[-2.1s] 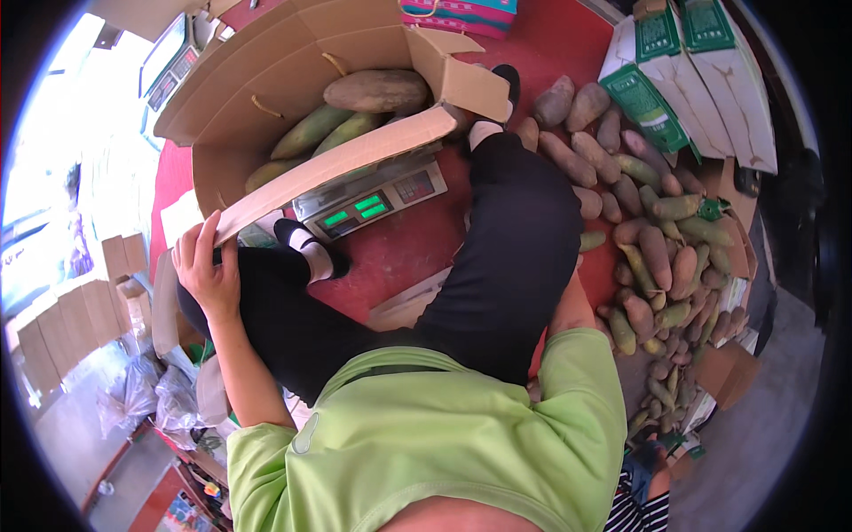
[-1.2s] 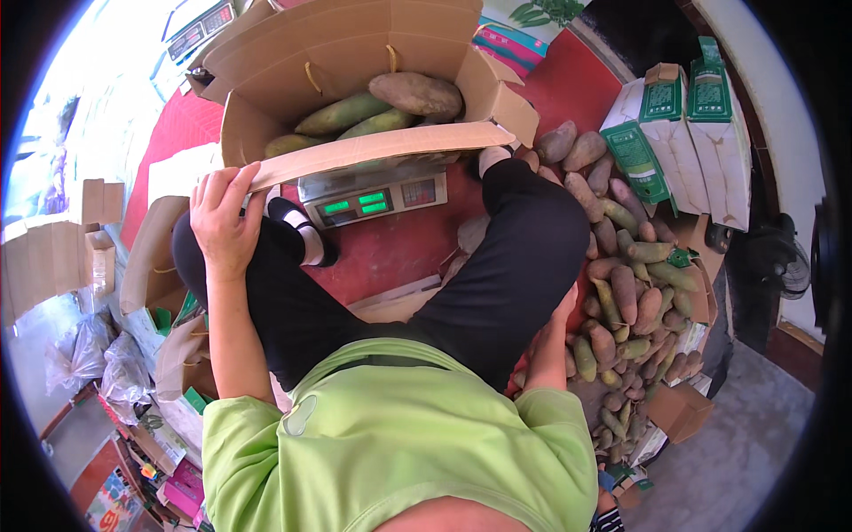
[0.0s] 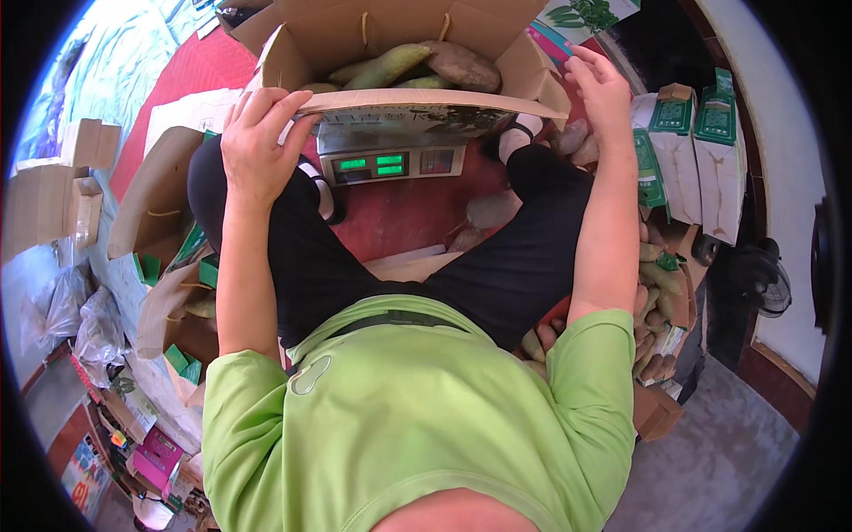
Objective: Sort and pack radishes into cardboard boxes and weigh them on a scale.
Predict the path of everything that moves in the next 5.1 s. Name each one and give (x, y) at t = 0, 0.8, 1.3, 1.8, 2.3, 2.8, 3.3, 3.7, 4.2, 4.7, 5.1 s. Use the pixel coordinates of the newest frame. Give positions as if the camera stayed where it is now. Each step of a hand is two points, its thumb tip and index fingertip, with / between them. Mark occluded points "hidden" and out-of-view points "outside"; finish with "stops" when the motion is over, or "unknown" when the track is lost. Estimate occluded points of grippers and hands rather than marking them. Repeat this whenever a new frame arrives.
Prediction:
green and white cardboard radish box: (410, 69) (393, 70) (405, 68) stops
green and white cardboard radish box: (180, 319) (180, 319) (180, 319) (198, 328) (208, 323) (230, 363) (197, 381) stops
green and white cardboard radish box: (160, 206) (160, 206) (160, 206) (160, 206) (160, 206) (160, 206) (160, 206) (180, 212) (184, 215) (194, 253) (193, 268)
left hand: (314, 115)/(306, 97) (298, 117)/(293, 94) (197, 183)/(181, 170) (265, 258)/(266, 253) (258, 296)/(259, 295) (311, 376)/(307, 372) (236, 228)/(238, 222) (268, 168)/(262, 140) (262, 152)/(251, 142) (272, 260)/(269, 238) (269, 335)/(260, 326)
right hand: (570, 57)/(571, 41) (563, 65)/(562, 58) (565, 70)/(564, 60) (563, 73)/(561, 59) (565, 80)/(562, 63) (562, 79)/(557, 61) (567, 81)/(565, 65) (560, 79)/(558, 66) (562, 88)/(556, 69) (561, 86)/(557, 71) (552, 83)/(548, 66)

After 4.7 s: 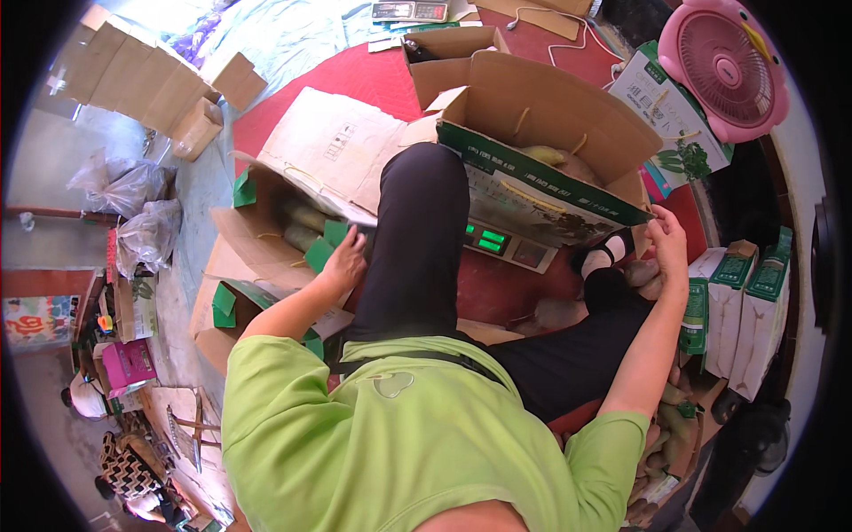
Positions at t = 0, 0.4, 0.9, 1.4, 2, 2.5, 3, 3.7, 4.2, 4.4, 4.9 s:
green and white cardboard radish box: (539, 160) (539, 160) (539, 160) (539, 160) (539, 160) (544, 169) (540, 165) (541, 162) (542, 164) (539, 158) (440, 105)
green and white cardboard radish box: (293, 226) (283, 238) (284, 254) (281, 232) stops
left hand: (359, 270)/(364, 251) (319, 330)/(315, 319) (344, 330)/(357, 319) (364, 233)/(374, 229) (488, 160)/(505, 125) (487, 154)/(498, 131) (488, 157)/(497, 136) (487, 159)/(489, 156) (480, 170)/(489, 168) (470, 164)/(472, 164) (335, 112)/(330, 109)
right hand: (650, 221)/(651, 207) (644, 216)/(645, 201) (647, 216)/(647, 202) (646, 213)/(649, 198) (650, 205)/(654, 196) (648, 196)/(654, 185) (648, 185)/(666, 171) (657, 164)/(677, 144) (635, 136)/(642, 136) (630, 129)/(637, 130) (511, 38)/(520, 36)

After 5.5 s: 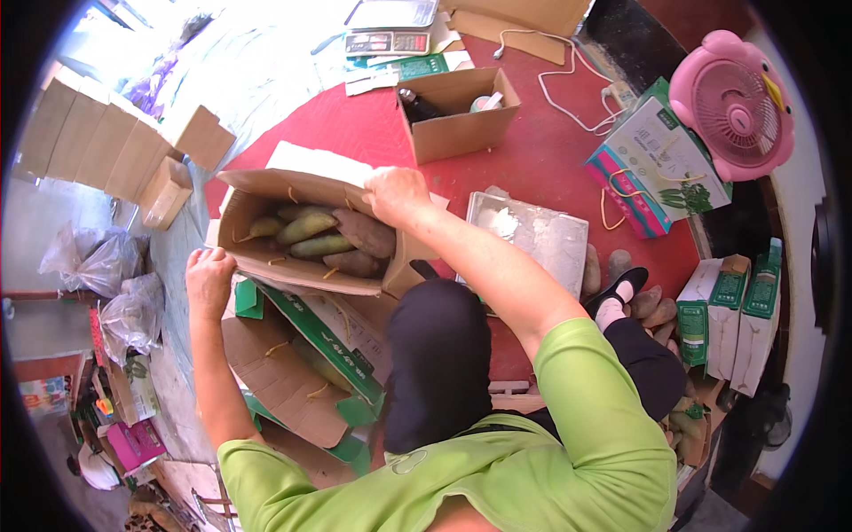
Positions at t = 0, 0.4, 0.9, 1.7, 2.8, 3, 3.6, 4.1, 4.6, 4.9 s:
green and white cardboard radish box: (317, 237) (311, 236) (312, 240) (304, 220) stops
green and white cardboard radish box: (759, 323) (759, 323) (759, 323) (759, 323) (763, 325) (764, 325) (758, 337) (756, 337) (756, 344) (754, 348)
left hand: (231, 262)/(230, 266) (231, 274)/(239, 272) (309, 283)/(315, 273) (414, 283)/(422, 265) (502, 287)/(501, 275) (508, 285)/(508, 275) (512, 279)/(511, 269) stops
right hand: (366, 197)/(372, 191) (411, 202)/(414, 198) (588, 266)/(590, 257) (663, 287)/(665, 284) (760, 314)/(769, 321) (760, 321)/(766, 326) (755, 360)/(750, 367) (758, 357)/(735, 358) (755, 348)/(731, 355) (752, 346)/(728, 350)

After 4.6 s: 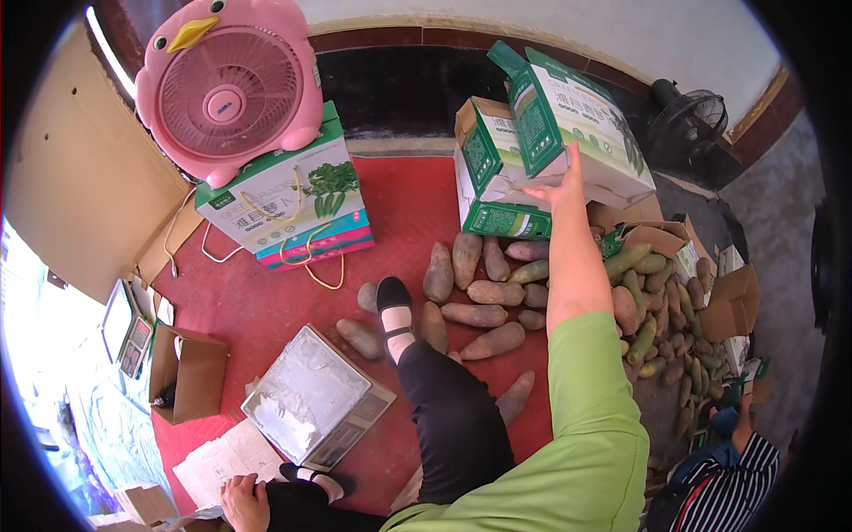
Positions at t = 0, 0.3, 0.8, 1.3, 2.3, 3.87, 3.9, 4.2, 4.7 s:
green and white cardboard radish box: (575, 122) (578, 127) (576, 131) (579, 128) (587, 130) (611, 171) (609, 171) (640, 198) (578, 257)
left hand: (262, 486)/(256, 480) (264, 484)/(257, 478) (258, 483)/(253, 477) (260, 473)/(254, 468) (258, 467)/(253, 462) (256, 479)/(250, 474) stops
right hand: (569, 141)/(564, 175) (565, 143)/(557, 176) (540, 166)/(571, 122) (593, 131)/(571, 157) (579, 143)/(611, 165) (603, 182)/(601, 167) (602, 179)/(602, 166) (675, 182)/(672, 173) (741, 188)/(713, 155)

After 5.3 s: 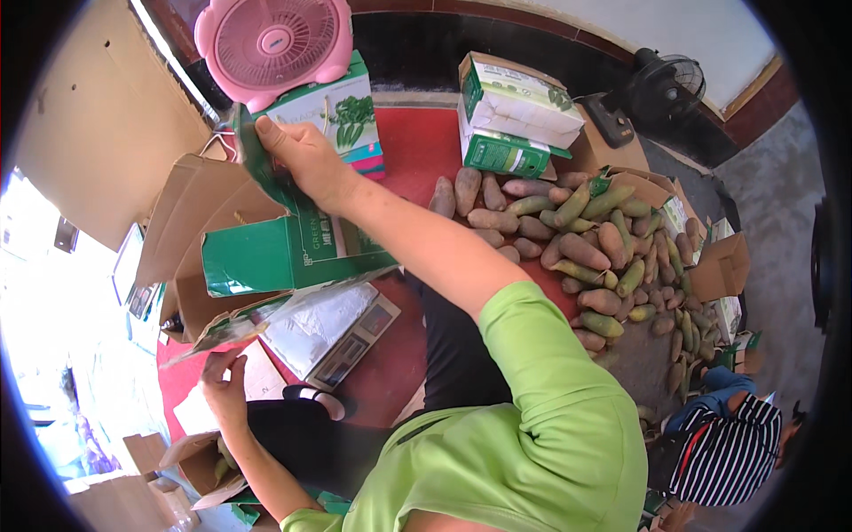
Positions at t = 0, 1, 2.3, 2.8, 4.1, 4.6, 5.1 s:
green and white cardboard radish box: (273, 253) (295, 301) (297, 290) (285, 292) (280, 285) (281, 293) (287, 291)
reddish-brown radish: (512, 312) (512, 312) (512, 312) (504, 296) (274, 307) hidden hidden
left hand: (242, 363)/(233, 352) (271, 382)/(265, 374) (259, 377)/(256, 371) (260, 380)/(257, 375) (265, 373)/(262, 368) stops
right hand: (257, 122)/(246, 169) (431, 165)/(427, 169) (491, 346)/(487, 339) (502, 315)/(509, 287) (295, 315)/(269, 294) (267, 305)/(254, 294) (483, 242)/(485, 238)

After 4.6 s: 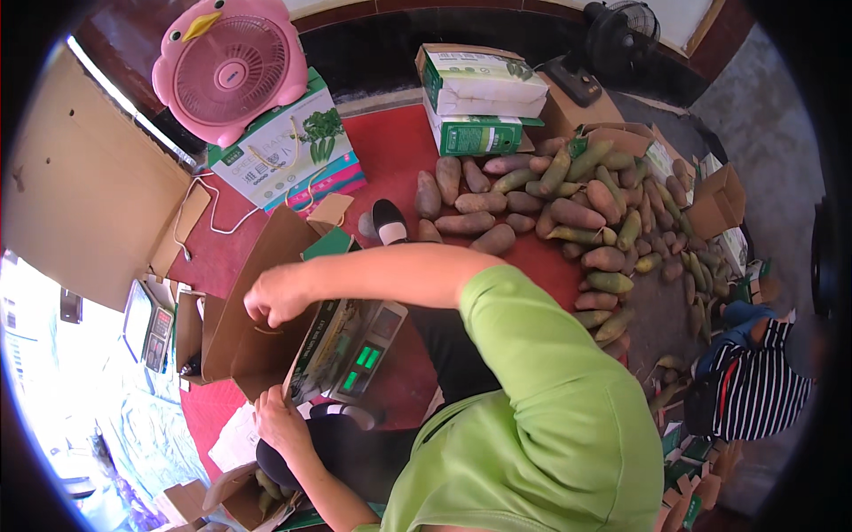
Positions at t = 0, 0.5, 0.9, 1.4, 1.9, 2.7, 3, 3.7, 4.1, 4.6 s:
reddish-brown radish: (455, 266) (455, 266) (455, 266) (454, 284) (462, 291) (477, 226) (426, 153) (287, 339) hidden hidden
right hand: (274, 326)/(260, 318) (475, 225)/(476, 220) (467, 285)/(471, 273) (444, 283)/(450, 261) (455, 290)/(462, 273) (484, 233)/(490, 207) (449, 169)/(461, 123) (259, 315)/(251, 305) (329, 203)/(325, 190) (492, 250)/(490, 242)

